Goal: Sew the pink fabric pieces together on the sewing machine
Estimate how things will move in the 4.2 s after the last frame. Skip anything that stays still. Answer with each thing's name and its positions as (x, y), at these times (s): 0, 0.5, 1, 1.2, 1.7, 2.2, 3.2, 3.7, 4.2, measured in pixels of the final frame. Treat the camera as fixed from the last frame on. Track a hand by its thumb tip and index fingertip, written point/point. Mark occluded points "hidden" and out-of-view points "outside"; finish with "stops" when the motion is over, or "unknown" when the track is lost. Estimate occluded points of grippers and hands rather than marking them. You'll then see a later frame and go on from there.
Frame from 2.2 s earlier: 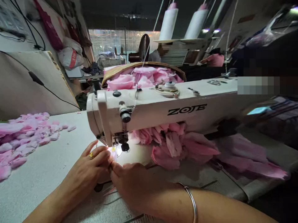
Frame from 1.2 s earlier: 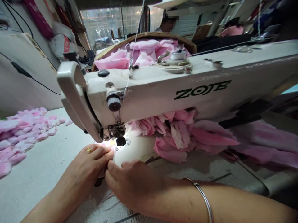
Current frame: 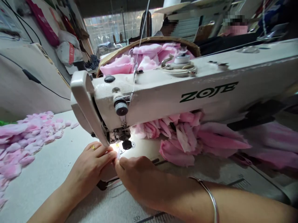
gathered pink fabric flower: (116, 152) (116, 154) (111, 154) (112, 155) (114, 157) (113, 157) (114, 152) (111, 152) (110, 149)
left hand: (110, 158)/(118, 155) (113, 157)/(120, 153) (106, 160)/(113, 154) (105, 155)/(111, 149) (108, 156)/(113, 154) (108, 157)/(113, 155) (115, 163)/(121, 157) (115, 165)/(122, 160) (113, 165)/(123, 155)
right hand: (132, 176)/(123, 170) (133, 171)/(123, 163) (126, 167)/(118, 160) (127, 167)/(119, 163) (134, 176)/(126, 172) (133, 175)/(124, 173) (125, 162)/(127, 156) (134, 151)/(132, 154) unknown

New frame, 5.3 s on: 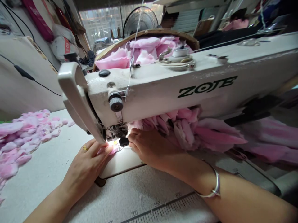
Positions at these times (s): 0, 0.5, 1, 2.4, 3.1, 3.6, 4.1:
gathered pink fabric flower: (111, 149) (111, 150) (111, 150) hidden (112, 146) (111, 147) (108, 144)

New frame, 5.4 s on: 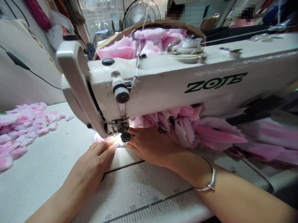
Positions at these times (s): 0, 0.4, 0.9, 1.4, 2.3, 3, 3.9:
gathered pink fabric flower: (102, 138) (102, 137) (100, 139) (101, 136) (101, 134) (99, 136) (76, 136)
left hand: (111, 155)/(120, 149) (109, 154)/(118, 145) (107, 159)/(119, 144) (108, 155)/(119, 143) (110, 153)/(119, 141) (104, 152)/(114, 142) (69, 130)/(72, 123)
right hand: (131, 142)/(128, 144) (133, 141)/(131, 144) (136, 141)/(131, 143) (137, 137)/(130, 139) (135, 136)/(131, 137) (130, 136)/(126, 135) (132, 140)/(129, 134)

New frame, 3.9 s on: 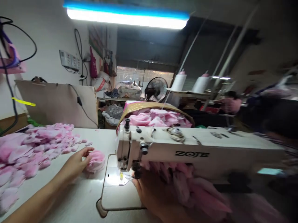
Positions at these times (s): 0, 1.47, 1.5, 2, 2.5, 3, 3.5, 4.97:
pink fabric petal: hidden hidden hidden (170, 205) (153, 213) outside outside (110, 200)
metal tweezers: hidden hidden hidden (179, 216) (171, 217) outside hidden hidden
left hand: (95, 155)/(95, 149) (103, 170)/(105, 165) (103, 170)/(105, 165) (102, 171)/(104, 166) (116, 198)/(119, 192) outside/(125, 208) outside/(114, 222) (113, 186)/(112, 188)
right hand: (137, 180)/(135, 173) (142, 216)/(142, 208) (147, 218)/(147, 209) (177, 220)/(173, 208) (160, 215)/(162, 220) outside outside outside/(108, 208)

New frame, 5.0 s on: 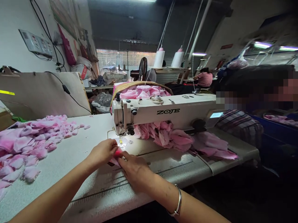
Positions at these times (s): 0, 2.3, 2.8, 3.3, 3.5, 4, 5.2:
pink fabric petal: (116, 156) (113, 153) (113, 153) (113, 153) (113, 153) (113, 153) (115, 148)
pale pink fabric petal: hidden hidden (12, 148) (108, 172) (114, 183) (113, 197) (117, 156)
metal tweezers: hidden (131, 157) (131, 157) (125, 164) (122, 168) (128, 178) (126, 167)
left hand: (117, 148)/(116, 150) (23, 138)/(18, 136) (30, 140)/(32, 141) (99, 180)/(102, 178) (105, 176)/(104, 162) (116, 186)/(118, 188) (113, 153)/(119, 151)

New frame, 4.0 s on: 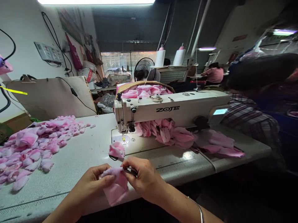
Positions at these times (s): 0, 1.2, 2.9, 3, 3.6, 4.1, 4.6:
pink fabric petal: (117, 150) (118, 145) (116, 143) (116, 144) (119, 140) stops
pale pink fabric petal: (115, 185) (120, 152) (123, 155) (123, 155) (125, 149) (125, 147) (125, 146)
metal tweezers: (129, 170) (128, 162) hidden hidden hidden hidden hidden
left hand: (117, 175)/(119, 178) (117, 149)/(122, 148) (121, 150)/(125, 147) (121, 151)/(126, 148) (123, 146)/(128, 142) stops
right hand: (126, 173)/(121, 172) (133, 157)/(125, 153) (137, 144)/(130, 145) (135, 147)/(131, 148) (137, 143)/(132, 143) (137, 141)/(134, 144) (138, 140)/(135, 141)

